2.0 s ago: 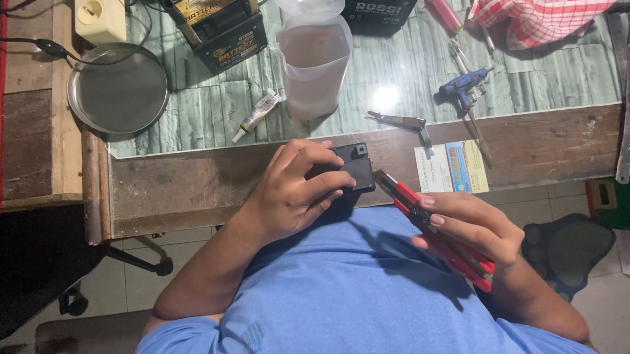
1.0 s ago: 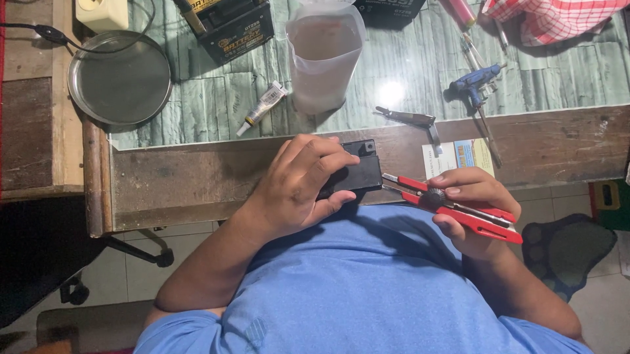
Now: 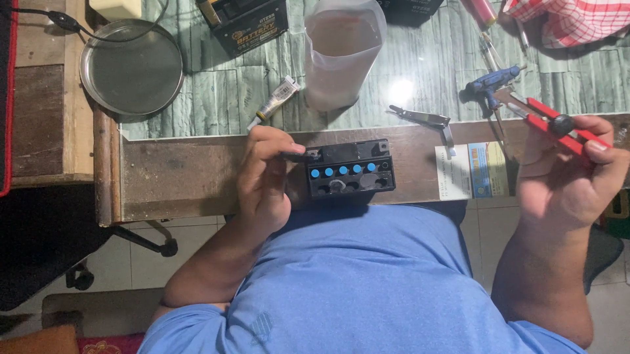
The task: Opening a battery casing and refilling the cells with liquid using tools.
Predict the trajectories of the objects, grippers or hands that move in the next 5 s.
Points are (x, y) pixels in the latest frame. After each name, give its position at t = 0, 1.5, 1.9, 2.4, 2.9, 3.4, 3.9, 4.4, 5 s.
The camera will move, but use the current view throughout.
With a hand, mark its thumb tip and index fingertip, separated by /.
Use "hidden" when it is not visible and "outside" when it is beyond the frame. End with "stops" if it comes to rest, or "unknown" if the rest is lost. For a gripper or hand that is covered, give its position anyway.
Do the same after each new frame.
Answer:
small black battery with blue caps: (349, 171) (349, 171) (349, 171) (346, 169) (354, 154) (376, 169) (374, 164) (370, 162) (371, 160)
black battery cover strip: (297, 155) (248, 127) (242, 128) stops
red utility knife: (559, 126) (541, 123) (540, 120) (548, 129) stops
left hand: (276, 160)/(298, 152) (256, 153)/(246, 131) (293, 195)/(307, 142) (319, 207)/(321, 144) (359, 207)/(330, 140) (357, 233)/(358, 152) (347, 191)/(336, 123) (340, 171)/(350, 157) (344, 166)/(351, 156)
right hand: (589, 144)/(583, 127) (567, 133)/(563, 131) (570, 134)/(565, 129) (578, 146)/(583, 110) (449, 172)/(440, 155) (364, 223)/(394, 134) (388, 201)/(384, 118) (403, 163)/(392, 150) (414, 143)/(406, 139)

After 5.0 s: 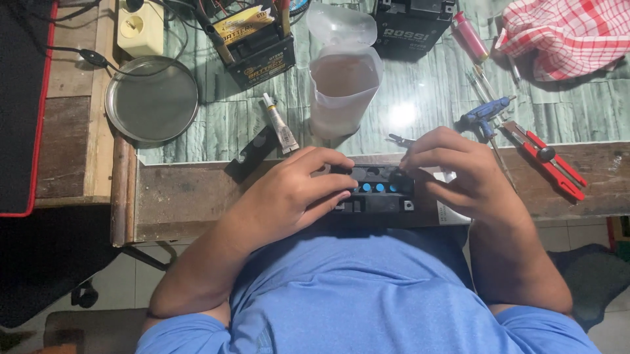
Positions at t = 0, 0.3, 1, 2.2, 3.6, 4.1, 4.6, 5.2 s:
small black battery with blue caps: (373, 189) (374, 190) (376, 190) (373, 196) (364, 201) (374, 190) (378, 185) (378, 185)
clear syringe with needle: hidden hidden hidden hidden (540, 87) (470, 164) (458, 145) (362, 143)
left hand: (347, 195)/(353, 186) (344, 195)/(354, 187) (355, 224)/(359, 161) (353, 223)/(352, 168) (348, 223)/(346, 168) (360, 221)/(347, 156) (349, 228)/(332, 152) (339, 154)/(343, 143)
right hand: (413, 173)/(406, 169) (435, 181)/(423, 177) (512, 103)/(512, 84) (509, 51)/(509, 45) (587, 165)/(564, 120) (465, 227)/(479, 199) (457, 151)/(442, 142) (356, 160)/(361, 148)

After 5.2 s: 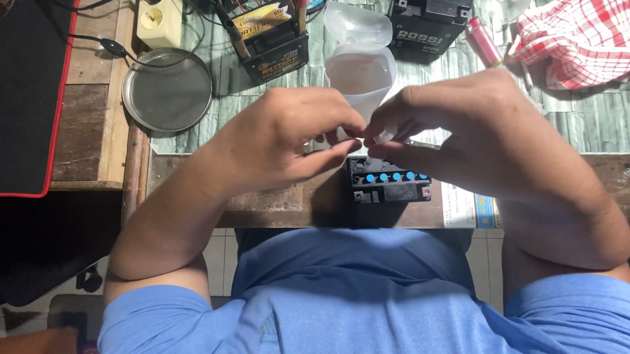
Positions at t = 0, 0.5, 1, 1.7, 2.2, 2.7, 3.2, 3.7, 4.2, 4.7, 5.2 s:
clear syringe with needle: (379, 136) (373, 153) (369, 171) (378, 170) (372, 168) (368, 169) (370, 169) (373, 167) (375, 167) (374, 162) (372, 160)
left hand: (356, 146)/(360, 134) (351, 131)/(357, 127) (349, 176)/(356, 151) (339, 170)/(358, 158) (345, 172)/(358, 157) (360, 181)/(367, 170) (360, 183)/(367, 174) (359, 183)/(365, 173) (360, 184)/(366, 175) (359, 179)/(365, 172) (358, 176)/(368, 163)
right hand: (372, 152)/(378, 140) (369, 164)/(371, 159) (368, 175)/(369, 167) (376, 178)/(379, 175) (368, 177)/(367, 169) (381, 172)/(371, 168) (372, 173)/(381, 163) (378, 159)/(396, 145) (408, 152)/(425, 145) (384, 154)/(405, 127) (381, 144)/(397, 129)

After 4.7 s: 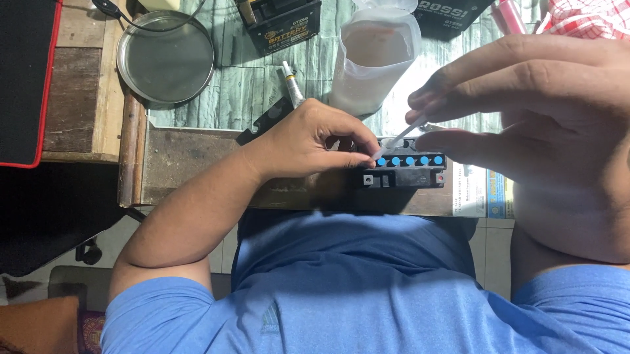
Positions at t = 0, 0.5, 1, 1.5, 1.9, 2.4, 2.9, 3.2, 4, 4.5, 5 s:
left hand: (371, 162)/(377, 154) (371, 158)/(383, 145) (370, 156)/(382, 144) (372, 156)/(383, 147) (373, 155)/(385, 146) (372, 156)/(382, 147) (371, 164)/(384, 139) (370, 167)/(387, 134) (369, 167)/(385, 143) stops
right hand: (406, 134)/(434, 103) (404, 123)/(425, 106) (395, 147)/(403, 141) (400, 160)/(390, 150) (393, 154)/(383, 149) (396, 151)/(393, 147) (392, 144)/(395, 137) (388, 145)/(399, 133) (392, 135)/(423, 108) (401, 131)/(434, 100) (411, 127)/(446, 103)

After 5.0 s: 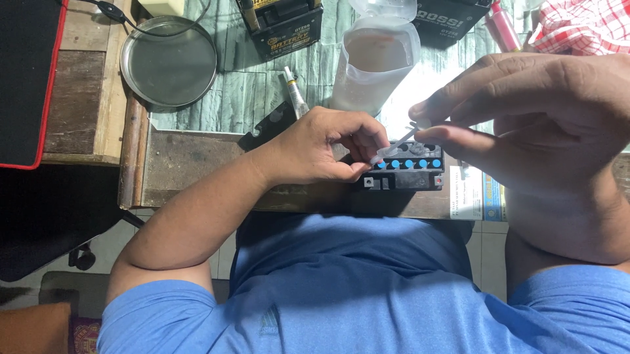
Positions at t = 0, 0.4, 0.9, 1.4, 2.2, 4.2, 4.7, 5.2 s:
left hand: (370, 171)/(385, 149) (367, 168)/(383, 148) (366, 166)/(381, 149) (367, 167)/(382, 149) (371, 170)/(377, 151) (334, 116)/(329, 120) (335, 113)/(329, 119) (337, 110)/(333, 113)
right hand: (415, 130)/(448, 108) (413, 132)/(445, 105) (414, 132)/(451, 104) (406, 141)/(450, 112) (387, 161)/(370, 74) unknown

